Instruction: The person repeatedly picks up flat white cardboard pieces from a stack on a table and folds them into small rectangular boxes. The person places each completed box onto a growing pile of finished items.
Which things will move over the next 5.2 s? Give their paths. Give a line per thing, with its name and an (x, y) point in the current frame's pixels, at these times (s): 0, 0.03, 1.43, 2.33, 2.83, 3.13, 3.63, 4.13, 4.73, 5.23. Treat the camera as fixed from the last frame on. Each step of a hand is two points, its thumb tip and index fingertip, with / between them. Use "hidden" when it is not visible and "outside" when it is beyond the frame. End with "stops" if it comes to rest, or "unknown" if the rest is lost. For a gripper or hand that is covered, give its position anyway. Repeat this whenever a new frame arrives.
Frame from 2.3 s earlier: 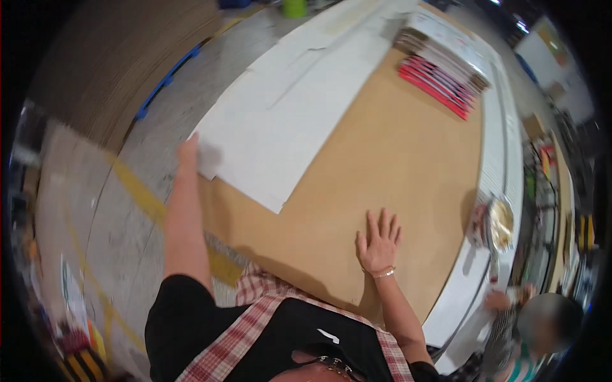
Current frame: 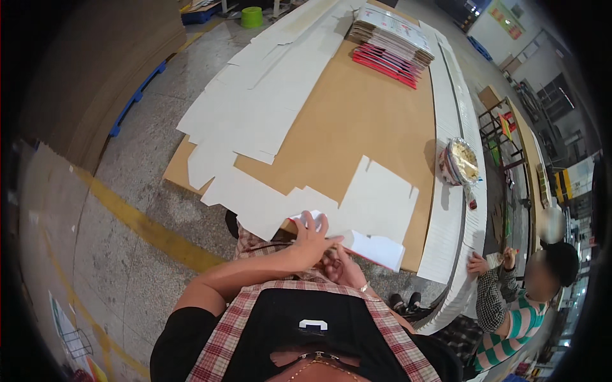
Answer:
red and white cardboard box blank: (320, 212) (323, 215) (352, 215) (359, 214) (366, 212) (366, 215) (366, 215) (359, 187) (367, 84) (374, 73)
left hand: (319, 250)/(338, 238) (319, 250)/(339, 239) (287, 226)/(290, 223) (270, 192)/(265, 175) (305, 223)/(326, 208) (314, 237)/(327, 215) (319, 231)/(327, 211) (325, 188)/(326, 168) (299, 223)/(303, 206) (299, 235)/(305, 215)
right hand: (336, 250)/(329, 261) (338, 247)/(329, 257) (352, 243)/(355, 217) (345, 250)/(347, 223) (345, 249)/(336, 232) (342, 250)/(332, 237) (341, 249)/(337, 228) (360, 235)/(352, 219) (390, 107)/(392, 106) (376, 72)/(382, 76)

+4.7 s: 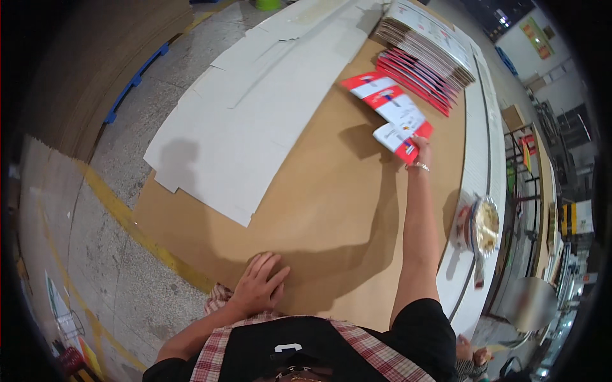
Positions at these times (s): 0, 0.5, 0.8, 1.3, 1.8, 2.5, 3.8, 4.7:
red and white cardboard box blank: (392, 110) (403, 90) (410, 93) stops
red and white cardboard box blank: (215, 162) (215, 162) (215, 162) (200, 169) (222, 151) (324, 282) (316, 288) (329, 269)
left hand: (280, 285)/(286, 269) (279, 298)/(287, 279) (279, 292)/(287, 274) (288, 278)/(290, 264) (287, 250)/(286, 242) (305, 339)/(322, 325) (302, 295)/(331, 289) (287, 318)/(293, 300)
right hand: (414, 136)/(417, 135) (403, 84)/(409, 89) (387, 99)/(397, 89) (239, 213)/(240, 174) (296, 204)/(285, 189) (354, 323)/(351, 314) (335, 314)/(333, 308) (314, 295)/(315, 277)

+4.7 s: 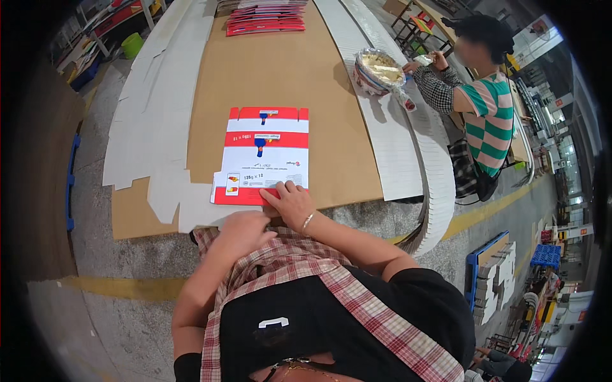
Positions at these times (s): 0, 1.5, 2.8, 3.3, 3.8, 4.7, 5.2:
red and white cardboard box blank: (256, 162) (270, 172) (275, 169) (276, 168) (282, 74) (263, 33) (261, 33)
red and white cardboard box blank: (148, 148) (148, 148) (148, 148) (148, 148) (148, 148) (148, 148) (134, 171)
left hand: (266, 238)/(259, 219) (196, 246)/(192, 227) (237, 213)/(231, 190) (239, 183)/(227, 163) (218, 196)/(203, 177) (229, 208)/(214, 187) (225, 195)/(212, 183)
right hand: (276, 206)/(265, 189) (269, 220)/(257, 196) (270, 223)/(252, 216) unknown

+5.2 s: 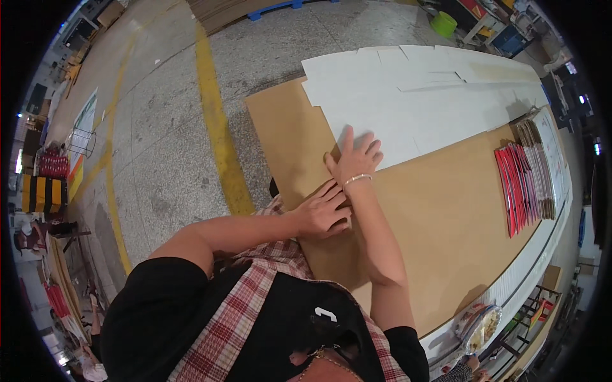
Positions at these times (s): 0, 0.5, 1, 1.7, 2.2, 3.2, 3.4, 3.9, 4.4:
red and white cardboard box blank: (346, 110) (368, 109) (373, 202) (385, 185) (399, 183) (369, 255) (363, 265) (361, 266) (357, 282)
left hand: (343, 227)/(353, 210) (352, 207)/(356, 199) (348, 267)/(367, 248) (340, 141)/(346, 119) (339, 137)/(344, 118) (347, 268)/(358, 265) (331, 274)/(345, 282) (328, 271)/(354, 280) (321, 292)/(350, 294)
right hand: (336, 155)/(354, 126) (382, 180)/(384, 168) (321, 290)/(335, 269) (345, 224)/(341, 194) (382, 263)/(393, 244) (368, 309)/(391, 314) (347, 292)/(356, 290) (340, 297)/(344, 295) (347, 302)/(337, 298)

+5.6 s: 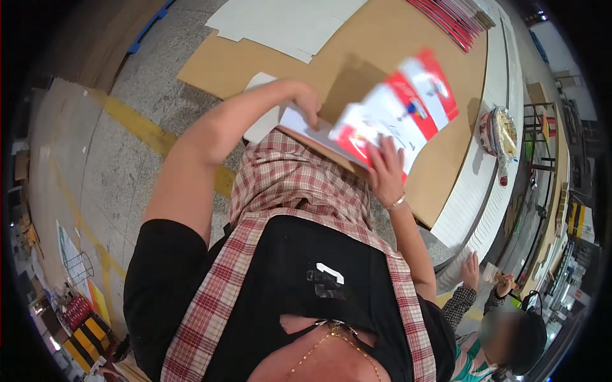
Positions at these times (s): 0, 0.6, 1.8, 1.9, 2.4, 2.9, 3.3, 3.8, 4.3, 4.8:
red and white cardboard box blank: (378, 124) (367, 133) (380, 131) (380, 132) (387, 112) (408, 42) (435, 18) stops
red and white cardboard box blank: (277, 24) (277, 24) (277, 24) (277, 24) (277, 24) (277, 24) (277, 24) (277, 24) (256, 28) (278, 42)
left hand: (308, 127)/(306, 119) (262, 126)/(275, 103) (319, 137)/(334, 119) (319, 137)/(335, 120) (321, 106)/(326, 83) (282, 96)/(280, 77) (280, 104)/(280, 85) (278, 108)/(279, 87) (285, 96)/(286, 79) (301, 83)/(299, 72)
right hand: (372, 168)/(376, 144) (346, 164)/(355, 134) (341, 169)/(335, 148) (341, 166)/(336, 143) (363, 160)/(361, 138) (436, 78)/(439, 76) (429, 22)/(433, 23) (418, 28)/(430, 23) (276, 64)/(278, 41) (372, 100)/(363, 84)

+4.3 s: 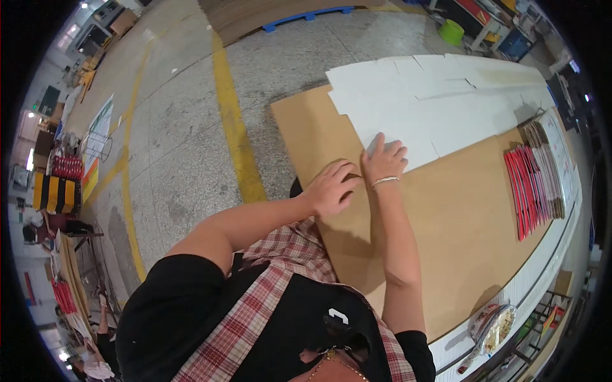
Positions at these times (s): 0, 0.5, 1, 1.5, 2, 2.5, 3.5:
red and white cardboard box blank: (373, 115) (379, 151) (360, 216) (385, 250) (380, 263) (381, 262) (385, 258)
left hand: (351, 193)/(362, 180) (372, 191)/(377, 181) (362, 290)/(368, 286) (364, 281)/(366, 269) (362, 291)/(369, 293) (362, 290)/(375, 293) (332, 240)/(355, 224)
right hand: (367, 154)/(383, 136) (413, 246)/(416, 230) (368, 301)/(381, 289) (383, 322)/(398, 311) (380, 302)/(389, 296) (367, 307)/(370, 305) (366, 272)/(384, 254)

